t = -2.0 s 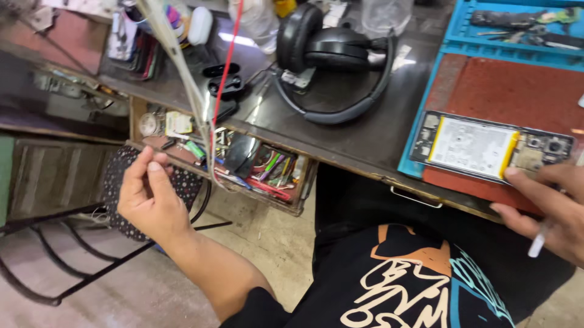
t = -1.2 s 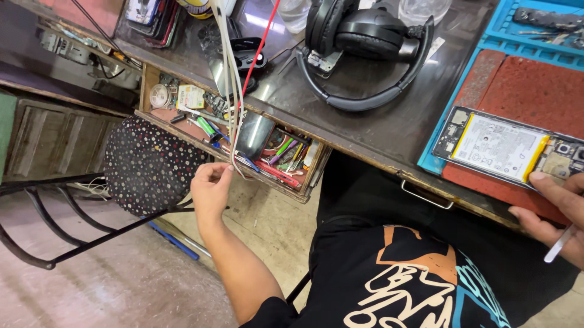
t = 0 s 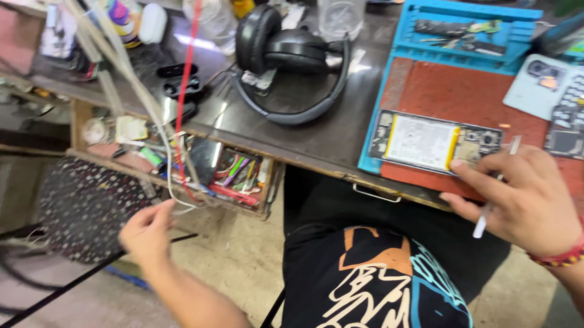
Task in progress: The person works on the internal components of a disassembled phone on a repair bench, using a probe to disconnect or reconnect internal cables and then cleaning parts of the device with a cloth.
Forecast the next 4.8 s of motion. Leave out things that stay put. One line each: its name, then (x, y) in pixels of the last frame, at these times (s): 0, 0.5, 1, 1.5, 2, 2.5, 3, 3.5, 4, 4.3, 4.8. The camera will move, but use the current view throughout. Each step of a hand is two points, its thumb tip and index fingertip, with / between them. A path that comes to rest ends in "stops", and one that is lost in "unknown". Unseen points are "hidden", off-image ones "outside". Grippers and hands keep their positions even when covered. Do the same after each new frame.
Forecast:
opened smartphone with exposed battery: (435, 144) (435, 144) (431, 150) (428, 146) (432, 146) (437, 150) (445, 152) stops
metal tweezers: (496, 187) (505, 178) (506, 178) (501, 173) (506, 173) (502, 180) (522, 186) (527, 182) (533, 181) (530, 180) (528, 180)
white charging cable: (169, 169) (166, 249) (255, 186) (267, 164) (271, 164) (268, 166) (267, 162) (247, 160) (247, 150) stops
left hand: (168, 204)/(165, 207) (92, 221)/(125, 235) (271, 180)/(268, 201) (359, 212)/(359, 205) (370, 170)/(369, 164) (322, 224)/(329, 219) (341, 223)/(342, 222) (342, 193)/(344, 194) (350, 148)/(365, 139) (356, 147)/(368, 142) (363, 144)/(372, 142)
right hand: (456, 198)/(461, 168) (462, 189)/(458, 169) (461, 191)/(460, 173) (457, 186)/(458, 168) (463, 187)/(464, 169) (461, 192)/(459, 173) (480, 202)/(472, 179) (489, 193)/(476, 174) (496, 195)/(481, 175) (492, 191)/(479, 172) (489, 190)/(478, 171)

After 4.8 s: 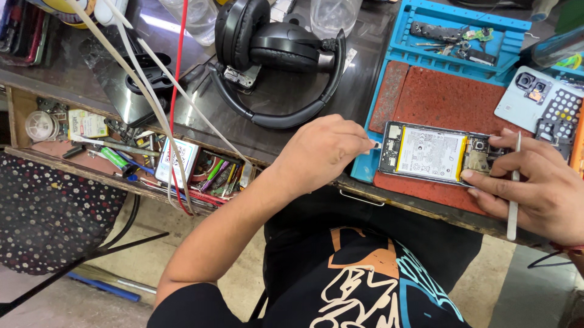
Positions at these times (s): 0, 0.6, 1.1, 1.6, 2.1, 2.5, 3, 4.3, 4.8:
opened smartphone with exposed battery: (441, 155) (440, 156) (444, 156) (452, 159) (453, 174) (456, 175) (493, 168) (510, 143) (494, 146)
metal tweezers: (515, 186) (512, 185) (513, 184) (520, 187) (518, 213) (525, 212) (574, 208) (570, 195) (562, 200)
white charging cable: (246, 161) (247, 160) (251, 159) (224, 174) stops
left hand: (361, 150)/(370, 148) (367, 155)/(374, 153) (366, 156)/(401, 152) (410, 193)/(436, 157) (446, 211)/(475, 193) (454, 205)/(475, 192) (495, 181)/(500, 168) (512, 155)/(508, 149) (499, 160)/(496, 154)
right hand: (477, 194)/(469, 176) (478, 198)/(467, 180) (473, 198)/(469, 175) (477, 203)/(474, 181) (471, 221)/(476, 198) (478, 220)/(484, 199) (516, 189)/(533, 167) (518, 165)/(539, 146) (511, 165)/(533, 154)

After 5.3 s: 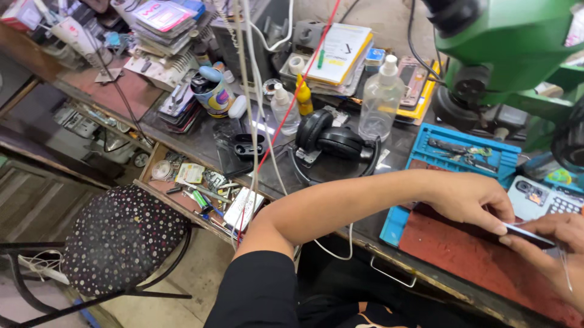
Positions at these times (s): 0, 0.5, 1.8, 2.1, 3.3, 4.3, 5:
opened smartphone with exposed battery: (493, 228) (500, 219) (516, 216) (514, 216) (525, 226) (522, 225) (510, 222)
metal tweezers: (565, 269) hidden hidden hidden hidden hidden outside
left hand: (500, 236)/(499, 235) (509, 232)/(508, 232) (524, 226)/(529, 226) (522, 226)/(526, 225) (526, 240)/(519, 241) (522, 236)/(513, 237) (515, 227)/(514, 224)
right hand: (509, 252)/(508, 237) (519, 228)/(527, 222) (525, 217)/(522, 205) (526, 218)/(523, 206) (522, 228)/(528, 220) (526, 232)/(534, 223) (536, 240)/(550, 234)

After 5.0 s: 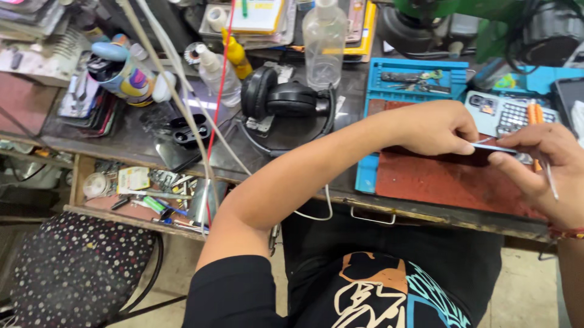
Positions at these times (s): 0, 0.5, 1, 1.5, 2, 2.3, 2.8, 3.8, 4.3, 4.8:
opened smartphone with exposed battery: (465, 149) (433, 168) (434, 169) (432, 171) (428, 175) (435, 183) (440, 188) (425, 179) (432, 182) (433, 183)
metal tweezers: (547, 173) (539, 209) (506, 198) (498, 178) (498, 194) (509, 206) (512, 204) (517, 199) (512, 205) (487, 225)
left hand: (471, 153)/(469, 150) (436, 201)/(448, 189) (438, 206)/(450, 188) (438, 208)/(450, 188) (438, 206)/(444, 191) (428, 221)/(453, 196) (424, 223)/(454, 202) (412, 212)/(440, 192) (415, 211)/(444, 193) (417, 214)/(437, 191)
right hand: (491, 160)/(502, 151) (491, 196)/(503, 176) (461, 205)/(471, 172) (458, 193)/(464, 163) (466, 198)/(460, 171) (480, 190)/(459, 171) (516, 195)/(502, 170) (481, 188)/(480, 178) (476, 199)/(478, 183) (457, 222)/(452, 204)

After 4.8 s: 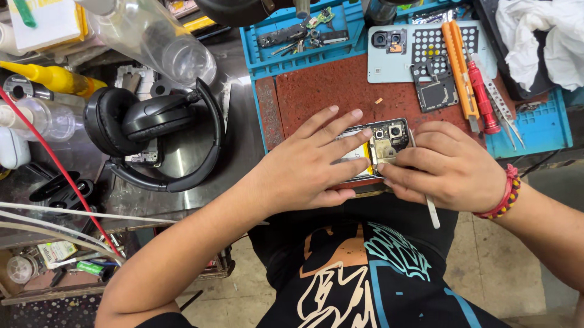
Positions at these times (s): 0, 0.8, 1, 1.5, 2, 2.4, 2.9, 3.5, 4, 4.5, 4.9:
metal tweezers: (424, 180) (425, 181) (425, 181) (472, 170) (467, 167) (466, 172) (440, 184) (417, 202) (455, 189) (431, 211) (434, 210)
right hand: (395, 182)/(383, 170) (389, 181)/(386, 168) (389, 180)/(387, 168) (435, 163)/(437, 152) (429, 160)/(430, 150) (426, 162)/(428, 150) (404, 172)/(408, 164) (384, 186)/(378, 176) (436, 189)/(422, 178) (392, 196)/(408, 197) (392, 194)/(409, 196)

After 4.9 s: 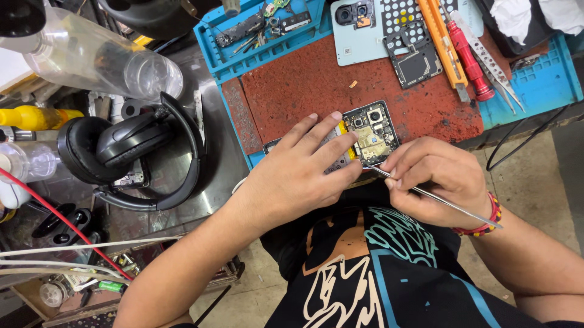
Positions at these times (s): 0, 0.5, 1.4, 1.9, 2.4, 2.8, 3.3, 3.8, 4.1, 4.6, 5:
opened smartphone with exposed battery: (337, 148) (339, 147) (339, 148) (339, 147) (345, 144) stops
metal tweezers: (434, 197) (433, 196) (428, 198) (428, 196) (449, 190) (434, 205) stops
left hand: (341, 185)/(353, 164) (343, 184)/(356, 164) (341, 189)/(359, 164) (339, 191)/(359, 163) (343, 192)/(363, 160) (345, 191)/(365, 162) (346, 189)/(367, 163) (346, 190)/(366, 164) stops
right hand: (386, 183)/(404, 184) (388, 184)/(403, 184) (384, 184)/(401, 185) (384, 181)/(401, 182) (404, 173)/(426, 177) (393, 190)/(410, 190) stops

